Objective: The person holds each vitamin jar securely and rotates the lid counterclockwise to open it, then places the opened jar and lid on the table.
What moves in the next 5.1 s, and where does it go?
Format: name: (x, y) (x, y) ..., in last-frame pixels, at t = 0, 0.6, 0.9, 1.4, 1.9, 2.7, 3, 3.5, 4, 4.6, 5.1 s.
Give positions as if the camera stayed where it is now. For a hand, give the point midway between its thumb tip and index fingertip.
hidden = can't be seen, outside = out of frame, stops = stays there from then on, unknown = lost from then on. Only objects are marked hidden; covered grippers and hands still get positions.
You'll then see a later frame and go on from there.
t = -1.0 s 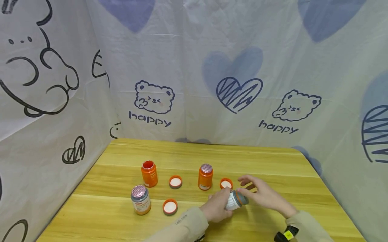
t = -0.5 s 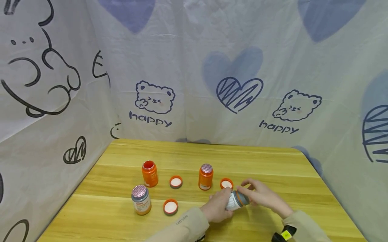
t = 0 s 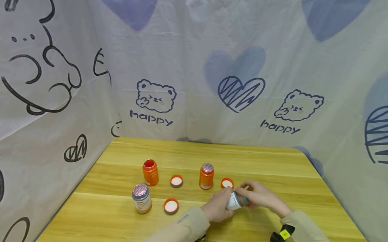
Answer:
gray and orange vitamin jar: (233, 202) (233, 201) (233, 201) (233, 201) (233, 200) (233, 201) (233, 201) (233, 200) (230, 197) (223, 191) (220, 187)
orange lid with gray rim: (245, 198) (245, 197) (244, 196) (244, 195) (245, 196) (245, 196) (245, 196) (245, 194) (245, 188) (244, 185) (241, 184)
left hand: (231, 200) (231, 200) (231, 200) (231, 200) (231, 200) (231, 200) (231, 200) (230, 200) (228, 197) (223, 190) (221, 185)
right hand: (233, 185) (232, 189) (232, 190) (233, 192) (235, 195) (237, 196) (237, 195) (237, 192) (238, 182) (236, 180) (234, 179)

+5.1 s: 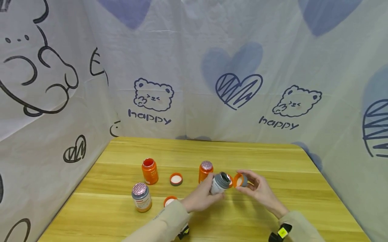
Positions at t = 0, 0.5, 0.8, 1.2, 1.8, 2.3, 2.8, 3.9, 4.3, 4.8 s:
gray and orange vitamin jar: (219, 184) (214, 186) (211, 188) (209, 192) (207, 196) stops
orange lid with gray rim: (240, 181) (237, 184) (235, 185) (234, 188) (230, 196) (229, 198) (226, 200) (228, 202) stops
left hand: (220, 182) (217, 183) (215, 183) (212, 187) (209, 192) (209, 193) (207, 193) (207, 198) stops
right hand: (233, 177) (229, 180) (227, 181) (227, 182) (222, 190) (221, 193) (219, 195) (222, 196) stops

